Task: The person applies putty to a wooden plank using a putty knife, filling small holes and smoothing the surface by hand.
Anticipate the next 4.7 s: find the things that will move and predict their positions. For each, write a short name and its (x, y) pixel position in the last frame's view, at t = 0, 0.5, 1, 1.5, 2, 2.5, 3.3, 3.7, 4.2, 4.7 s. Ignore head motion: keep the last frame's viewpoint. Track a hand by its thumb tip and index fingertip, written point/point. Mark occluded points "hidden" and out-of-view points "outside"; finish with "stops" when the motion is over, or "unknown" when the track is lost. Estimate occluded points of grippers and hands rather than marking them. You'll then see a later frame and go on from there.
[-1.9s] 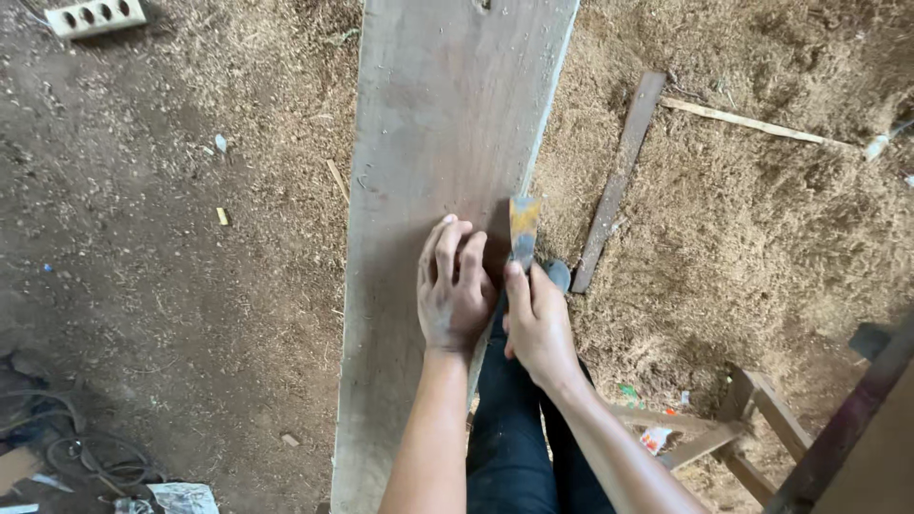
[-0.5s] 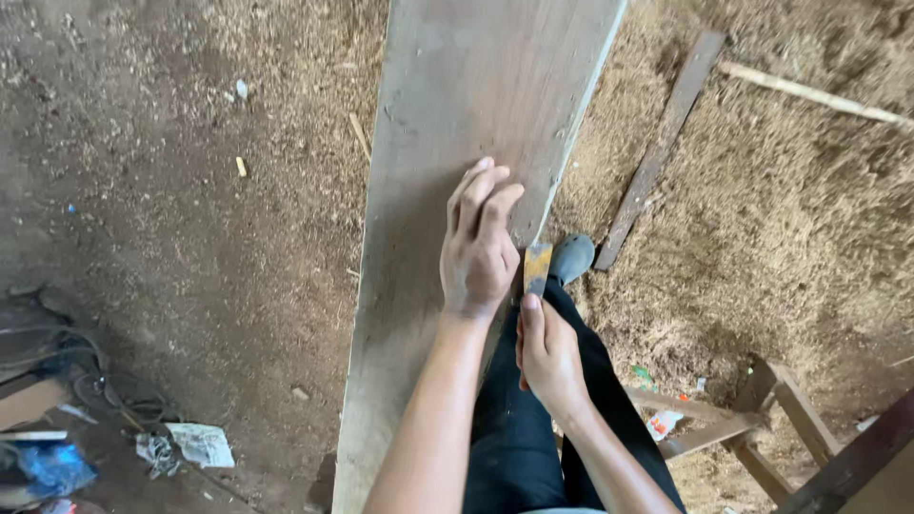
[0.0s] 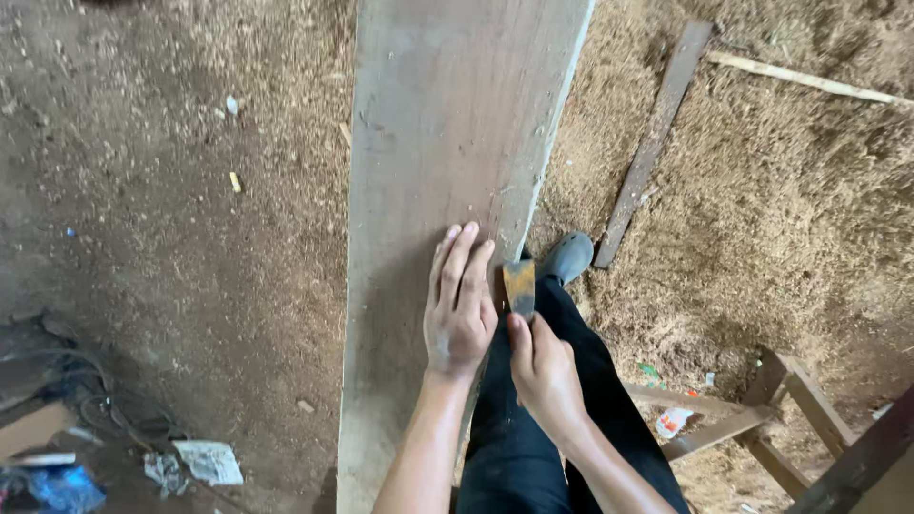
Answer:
rusty putty knife with dark handle: (521, 311) (520, 308) (530, 253) (530, 277) (525, 299) (530, 302) (504, 348) (512, 330) (511, 341) (519, 325)
left hand: (478, 269)/(487, 239) (478, 266)/(482, 237) (483, 277)/(483, 245) (481, 267)/(486, 238) (474, 267)/(482, 235) (475, 278)/(483, 264) (467, 273)/(476, 249) stops
right hand: (517, 309)/(514, 322) (516, 302)/(503, 323) (521, 275)/(511, 302) (527, 279)/(520, 313) (516, 308)/(505, 332) (524, 319)/(517, 344) (505, 333)/(503, 347) (503, 339)/(497, 362) (506, 345)/(502, 370) (503, 342)/(500, 351)

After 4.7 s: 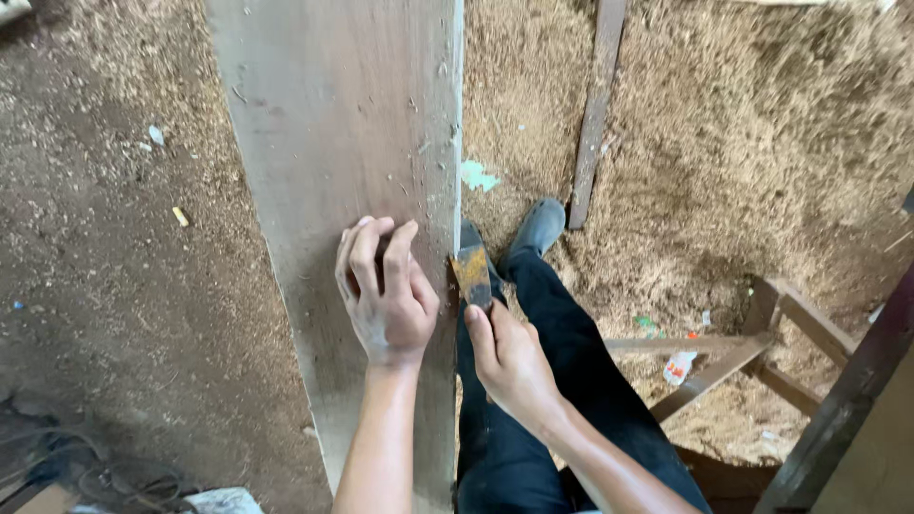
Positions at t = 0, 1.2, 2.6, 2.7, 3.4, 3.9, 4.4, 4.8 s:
rusty putty knife with dark handle: (478, 301) (479, 213) (465, 197) (493, 150) (557, 137) (487, 227) (484, 213) (491, 210)
left hand: (403, 254)/(406, 227) (405, 254)/(405, 229) (405, 259)/(405, 222) (405, 256)/(406, 223) (401, 193)/(392, 168) (402, 163)/(397, 137) (407, 168)/(403, 150) (410, 176)/(405, 156)
right hand: (464, 324)/(464, 334) (471, 233)/(470, 253) (522, 231)/(490, 191) (535, 180)/(507, 146) (554, 194)/(561, 198) (479, 243)/(484, 231) (490, 221)/(485, 260) (497, 220)/(503, 251)

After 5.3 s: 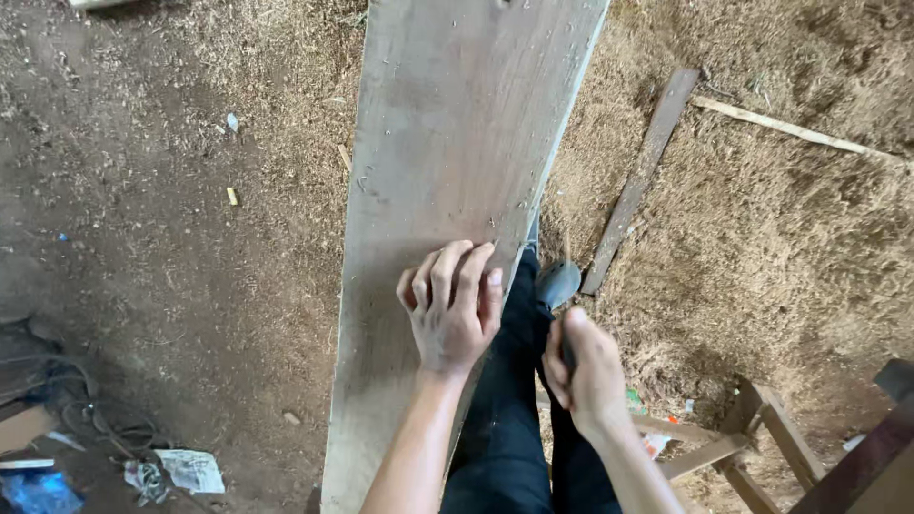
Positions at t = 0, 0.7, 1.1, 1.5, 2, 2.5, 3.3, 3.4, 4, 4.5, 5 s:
rusty putty knife with dark handle: (561, 317) (536, 314) (533, 324) (517, 299) (528, 314) (557, 299) (521, 311) (522, 288) (540, 250) (522, 309) (520, 265)
right hand: (569, 309)/(549, 336) (523, 322)/(518, 341) (517, 329)/(517, 348) (521, 324)/(525, 336) (528, 317)/(529, 346) (556, 296)/(538, 335) (511, 317)/(519, 333) (516, 310)/(522, 328) (534, 283)/(539, 300) (515, 310)/(512, 339) (517, 295)/(521, 315)

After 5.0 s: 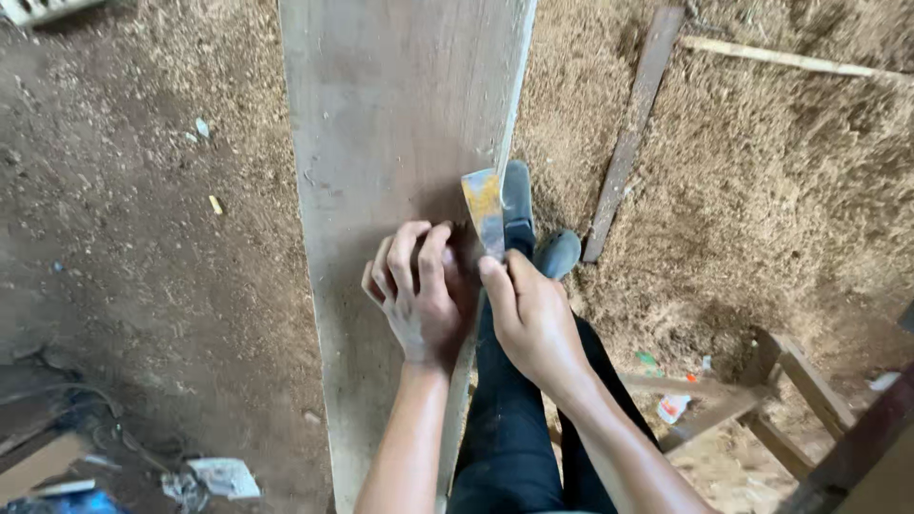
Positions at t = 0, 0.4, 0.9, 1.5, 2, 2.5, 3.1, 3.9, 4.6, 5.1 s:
rusty putty knife with dark handle: (493, 247) (510, 293) (495, 279) (500, 291) (517, 275) (524, 197) (543, 161) (544, 143) (543, 90) (552, 122)
left hand: (447, 250)/(443, 229) (449, 242)/(447, 221) (448, 244)/(444, 222) (452, 245)/(448, 220) (449, 248)/(446, 220) (448, 252)/(445, 232) (452, 136)/(453, 116) (487, 57)/(487, 37) (488, 53)/(491, 18) (489, 55)/(492, 17)
right hand: (492, 281)/(501, 300) (503, 302)/(512, 331) (493, 300)/(495, 310) (500, 291)/(500, 320) (510, 277)/(513, 303) (513, 232)/(519, 256) (531, 204)/(527, 244) (531, 115)/(534, 143) (536, 113)/(542, 137) (534, 104)/(548, 130)

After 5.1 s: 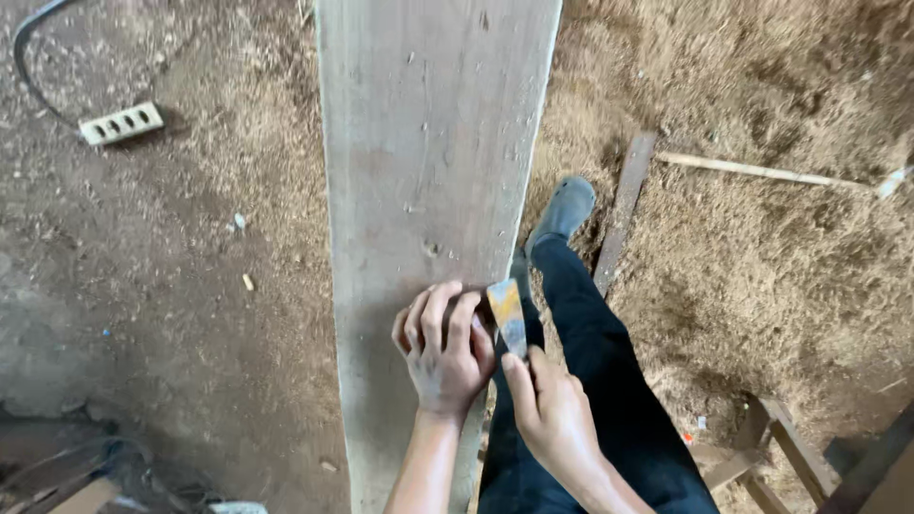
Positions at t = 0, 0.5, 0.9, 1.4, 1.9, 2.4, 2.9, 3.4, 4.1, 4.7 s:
rusty putty knife with dark handle: (516, 346) (515, 324) (511, 341) (513, 326) (508, 313) (514, 344) (519, 324) (517, 308) (542, 304) (526, 303)
right hand: (502, 337)/(514, 345) (504, 337)/(515, 349) (501, 345)/(505, 362) (503, 329)/(501, 330) (511, 332)/(512, 355) (509, 341)/(510, 361) (509, 333)/(511, 337) (529, 330)/(520, 365) (545, 305)/(530, 350) (536, 309)/(528, 346)

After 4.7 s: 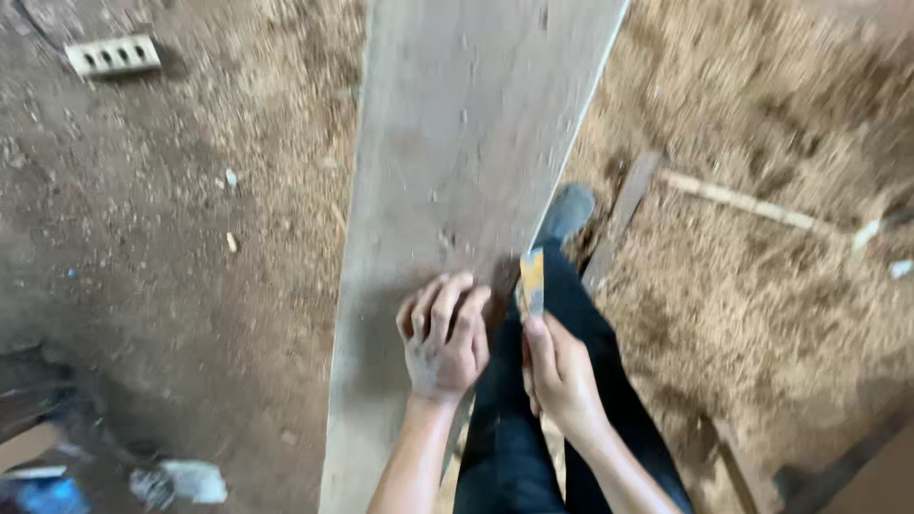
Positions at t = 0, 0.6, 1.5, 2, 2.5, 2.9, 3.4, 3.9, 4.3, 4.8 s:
rusty putty knife with dark handle: (534, 311) (655, 330) (655, 299) (592, 292) (580, 264) (551, 274) (550, 289) (525, 331) (523, 322) (518, 345)
left hand: (478, 299)/(486, 279) (556, 332)/(531, 281) (523, 294)/(520, 259) (477, 278)/(472, 257) (479, 275)/(474, 251) (479, 278)/(476, 255) (482, 267)/(478, 246) (479, 277)/(486, 254) stops
right hand: (544, 318)/(531, 352) (668, 307)/(622, 346) (650, 322)/(625, 317) (593, 323)/(604, 280) (606, 306)/(621, 272) (578, 330)/(583, 282) (561, 304)/(549, 333) (525, 331)/(518, 365) (524, 351)/(514, 382) (523, 348)/(513, 379)

